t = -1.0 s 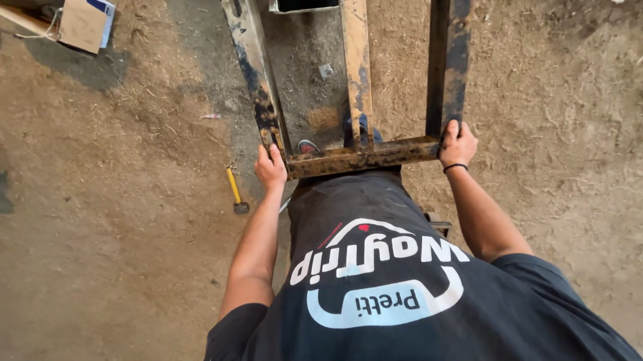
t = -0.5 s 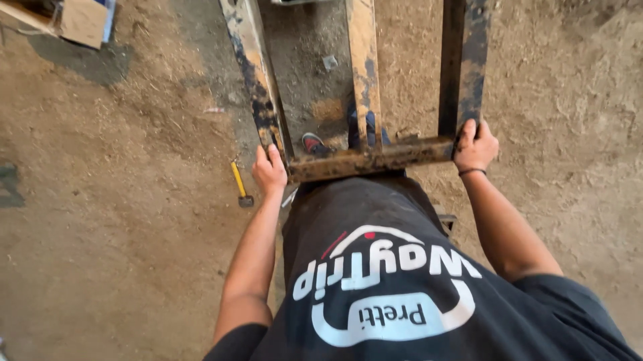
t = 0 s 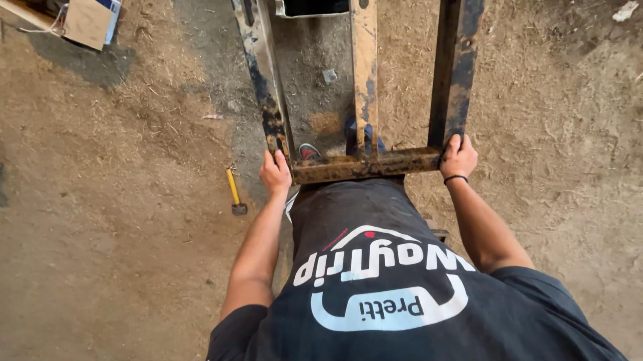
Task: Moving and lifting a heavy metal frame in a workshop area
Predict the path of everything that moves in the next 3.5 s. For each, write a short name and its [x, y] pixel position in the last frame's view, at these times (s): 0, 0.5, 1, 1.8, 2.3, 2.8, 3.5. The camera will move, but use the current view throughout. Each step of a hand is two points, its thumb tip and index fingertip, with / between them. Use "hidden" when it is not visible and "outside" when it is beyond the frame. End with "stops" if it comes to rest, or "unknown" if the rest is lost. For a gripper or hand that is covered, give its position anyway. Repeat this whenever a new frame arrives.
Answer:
right hand: [457, 133]/[458, 143] [470, 133]/[470, 145] [457, 130]/[456, 140] [455, 130]/[456, 138] [469, 135]/[470, 145] [453, 128]/[454, 137] [447, 122]/[445, 130]

